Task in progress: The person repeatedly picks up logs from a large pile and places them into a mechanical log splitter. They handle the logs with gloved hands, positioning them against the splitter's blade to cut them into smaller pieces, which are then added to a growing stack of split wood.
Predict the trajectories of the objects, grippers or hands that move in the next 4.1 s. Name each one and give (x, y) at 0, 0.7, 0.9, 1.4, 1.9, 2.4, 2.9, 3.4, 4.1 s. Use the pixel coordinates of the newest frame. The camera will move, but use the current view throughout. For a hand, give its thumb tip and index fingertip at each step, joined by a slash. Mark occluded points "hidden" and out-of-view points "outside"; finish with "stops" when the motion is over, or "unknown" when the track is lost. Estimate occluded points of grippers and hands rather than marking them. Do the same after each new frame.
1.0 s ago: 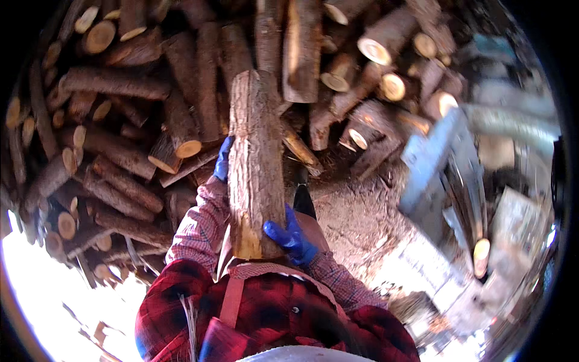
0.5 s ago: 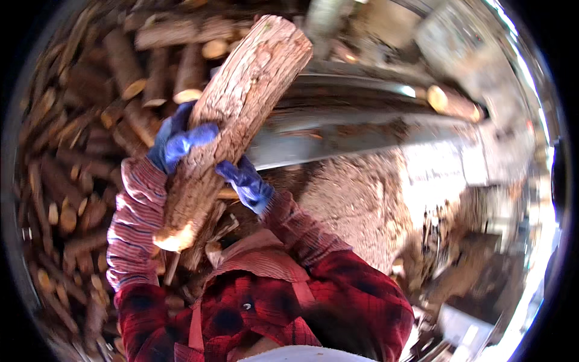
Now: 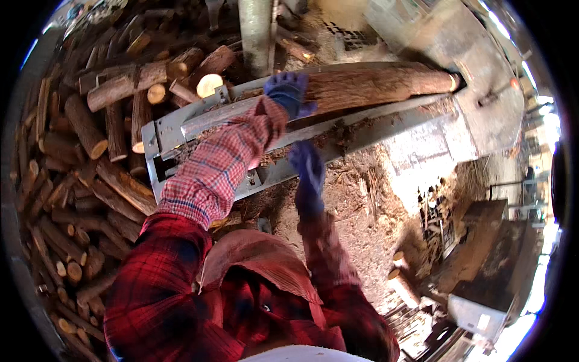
thick rough-barked log: (351, 89) (425, 85) (425, 85) (425, 85) (425, 85) (425, 85) (425, 85) (425, 85) hidden
long reddish-brown log: (138, 227) (138, 227) (138, 227) (140, 238) (164, 285) (133, 195) (318, 108) (337, 115) (337, 115)
left hand: (303, 106)/(301, 78) (179, 258)/(177, 261) (176, 252)/(176, 256) (144, 249)/(149, 247) (181, 315)/(177, 309) (141, 280)/(119, 254) (270, 133)/(250, 99) (170, 222)/(162, 216) (154, 222)/(152, 228)
right hand: (307, 151)/(303, 139) (190, 248)/(189, 247) (174, 230)/(184, 228) (156, 241)/(166, 242) (166, 263)/(164, 271) (167, 148)/(149, 137) (358, 154)/(356, 139) (181, 185)/(181, 173) (204, 246)/(204, 242)

